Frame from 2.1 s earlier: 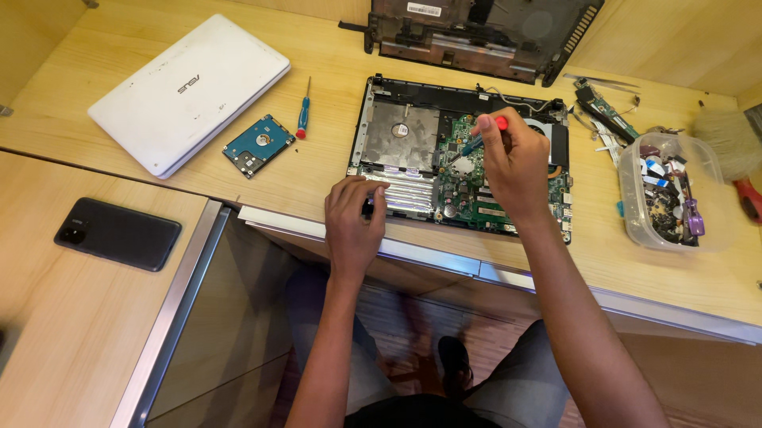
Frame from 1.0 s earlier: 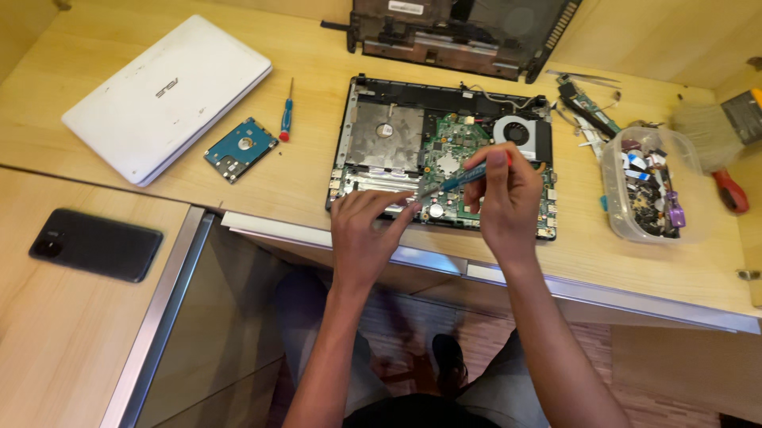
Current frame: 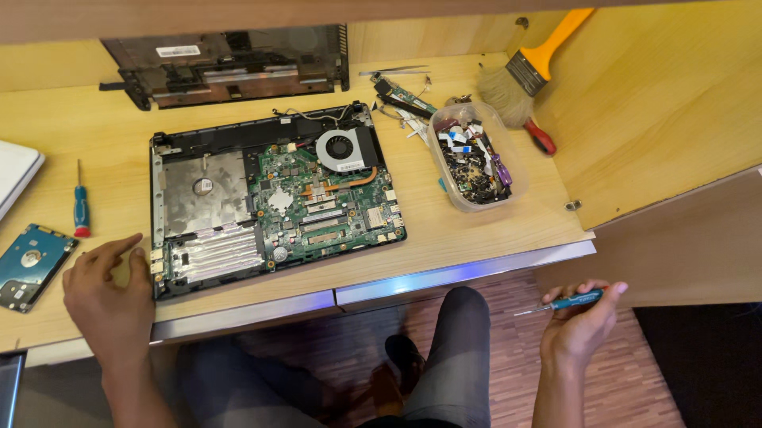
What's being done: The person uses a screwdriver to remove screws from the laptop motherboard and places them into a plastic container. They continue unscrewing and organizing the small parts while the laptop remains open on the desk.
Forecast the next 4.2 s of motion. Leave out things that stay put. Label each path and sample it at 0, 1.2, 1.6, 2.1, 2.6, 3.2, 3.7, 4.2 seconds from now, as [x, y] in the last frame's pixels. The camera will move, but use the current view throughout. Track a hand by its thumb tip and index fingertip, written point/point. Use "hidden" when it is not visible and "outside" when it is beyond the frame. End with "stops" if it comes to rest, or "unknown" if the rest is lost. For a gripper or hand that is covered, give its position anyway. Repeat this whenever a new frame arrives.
teal screwdriver with red cap: [571, 301] [533, 260] [521, 269] [500, 238] [506, 250] [468, 209] [468, 201] [475, 205]
clear plastic container of small parts: [475, 158] [475, 158] [475, 158] [475, 158] [445, 199] stops
right hand: [627, 293]/[586, 301] [520, 245]/[523, 225] [508, 255]/[498, 245] [473, 232]/[481, 211] [467, 255]/[481, 221] [469, 251]/[468, 221] [477, 235]/[475, 200] [471, 233]/[473, 214]

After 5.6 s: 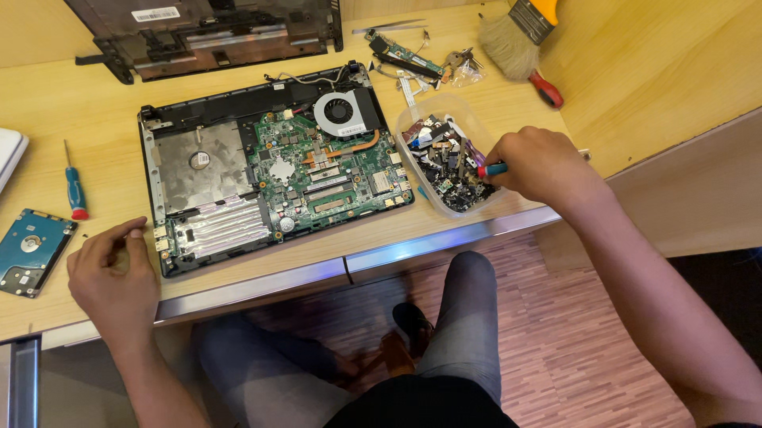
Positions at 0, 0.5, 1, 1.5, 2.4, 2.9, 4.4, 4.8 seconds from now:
teal screwdriver with red cap: [495, 169] [495, 163] [485, 169] [482, 168] [481, 171] [491, 155] [447, 288] [478, 296]
left hand: [132, 241]/[146, 231] [130, 241]/[145, 230] [131, 241]/[146, 231] [132, 240]/[146, 230] [132, 242]/[146, 232] [121, 243]/[132, 229] [392, 322]/[394, 320] [389, 320]/[386, 321]
right hand: [493, 185]/[488, 180] [496, 181]/[487, 171] [483, 189]/[480, 173] [484, 189]/[480, 171] [481, 192]/[477, 176] [479, 178]/[485, 174] [421, 295]/[412, 313] [501, 300]/[469, 300]

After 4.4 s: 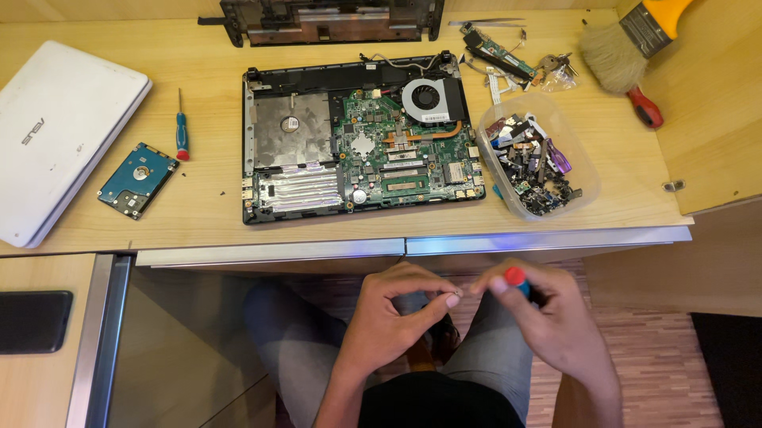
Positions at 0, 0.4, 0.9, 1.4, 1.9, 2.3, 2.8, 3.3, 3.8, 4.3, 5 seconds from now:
teal screwdriver with red cap: [519, 283] [557, 295] [559, 297] [549, 291] [527, 294] [520, 278] [530, 273] [525, 271] [419, 119] [364, 115] [347, 114]
tiny silver screw: [461, 292] [457, 296] [457, 297] [457, 291] [449, 285] [447, 281] [449, 282] [443, 282] [376, 145] hidden hidden
left hand: [458, 304]/[460, 303] [457, 301]/[456, 300] [455, 301]/[453, 302] [455, 297]/[453, 298] [445, 290]/[444, 295] [442, 286]/[439, 290] [448, 287]/[442, 289] [451, 299]/[441, 261] [307, 201]/[298, 191] [286, 207]/[289, 196] [296, 161]/[293, 135]
right hand: [492, 285]/[476, 301] [589, 301]/[541, 299] [595, 302]/[545, 300] [576, 295]/[533, 296] [543, 306]/[510, 301] [507, 295]/[507, 280] [521, 280]/[514, 274] [517, 275]/[511, 272] [413, 119]/[411, 127] [355, 119]/[358, 126] [338, 130]/[346, 125]

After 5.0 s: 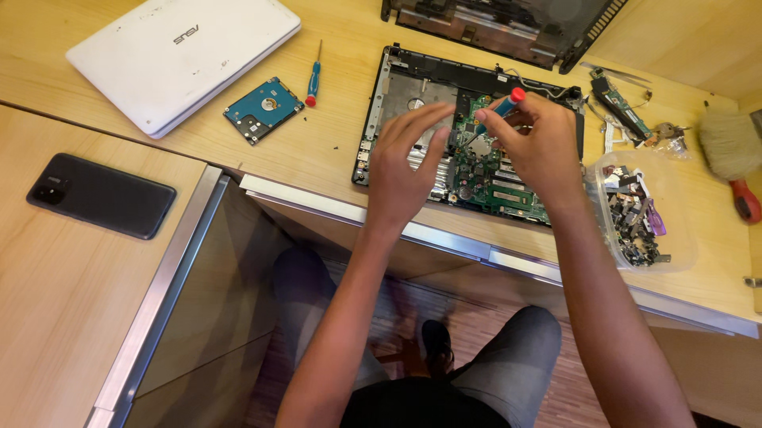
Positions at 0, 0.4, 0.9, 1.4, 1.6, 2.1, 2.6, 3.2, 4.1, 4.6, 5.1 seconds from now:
teal screwdriver with red cap: [497, 112] [510, 92] hidden hidden hidden hidden hidden hidden [542, 106] [515, 121] [525, 122]
left hand: [446, 138]/[455, 114] [509, 100]/[522, 81] [506, 108]/[519, 93] [491, 105]/[504, 90] [486, 105]/[498, 90] [484, 110]/[500, 93] [495, 111]/[510, 97] [503, 110]/[517, 96] [484, 111]/[485, 61] [430, 166]/[444, 156] [449, 172]/[451, 157]
right hand: [482, 124]/[489, 122] [488, 130]/[484, 117] [489, 128]/[474, 115] [477, 118]/[491, 123] [475, 124]/[458, 108] [480, 113]/[465, 111] [469, 123]/[486, 126] [482, 133]/[484, 107] [527, 110]/[531, 108] [499, 124]/[505, 119] [513, 121]/[516, 119]

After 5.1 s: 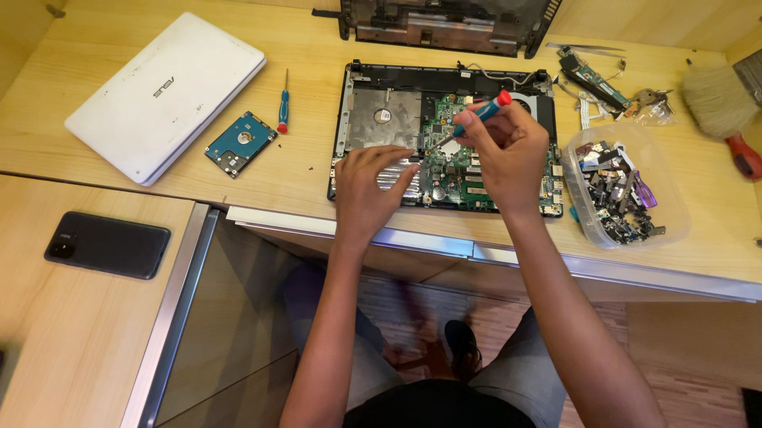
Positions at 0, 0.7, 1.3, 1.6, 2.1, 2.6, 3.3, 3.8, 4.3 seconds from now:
teal screwdriver with red cap: [476, 117] [738, 286] [691, 343] [690, 339] [684, 343] [679, 342] [664, 332] [665, 336] [659, 338]
left hand: [416, 175]/[416, 161] [548, 179]/[559, 170] [621, 234]/[665, 204] [619, 237]/[670, 186] [636, 214]/[662, 188] [633, 212]/[632, 216] [606, 188]/[623, 201] [604, 204]/[623, 215] [597, 195]/[602, 192]
right hand: [463, 118]/[469, 115] outside/[746, 286] [714, 344]/[692, 339] [712, 340]/[691, 333] [704, 344]/[685, 338] [697, 341]/[677, 335] [681, 329]/[662, 326] [685, 336]/[664, 331] [677, 335]/[657, 332]

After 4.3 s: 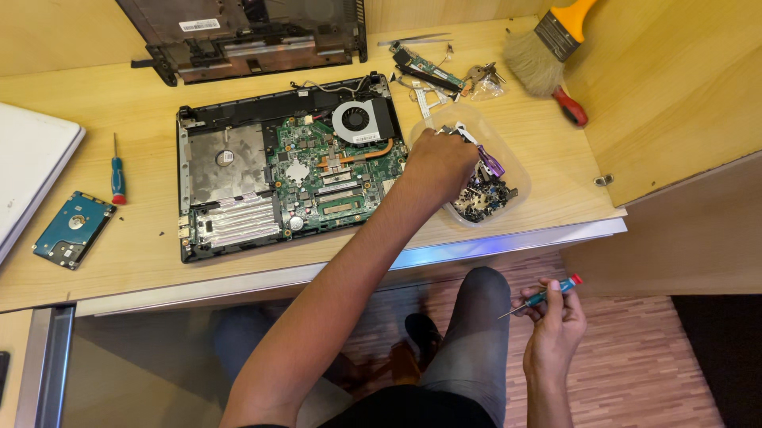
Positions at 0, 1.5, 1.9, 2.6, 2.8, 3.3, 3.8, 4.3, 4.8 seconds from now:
teal screwdriver with red cap: [545, 295] [603, 182] [569, 152] [533, 158] [525, 181] [481, 255] [402, 267] [406, 321] [424, 322]
clear plastic container of small parts: [473, 166] [473, 166] [473, 166] [464, 167] [458, 172] [392, 261] [414, 311] [412, 310] [420, 313]
left hand: [458, 179]/[464, 173] [468, 183]/[466, 187] [492, 186]/[484, 180] [458, 255]/[471, 246] [425, 244]/[413, 213] [306, 259]/[358, 215] [334, 292]/[377, 251] [330, 289]/[376, 240] [346, 294]/[380, 246]
right hand: [557, 288]/[543, 289] [616, 172]/[602, 176] [575, 137]/[562, 145] [503, 185]/[515, 148] [492, 202]/[501, 169] [448, 278]/[448, 230] [394, 302]/[394, 267] [401, 344]/[399, 329] [439, 346]/[422, 322]

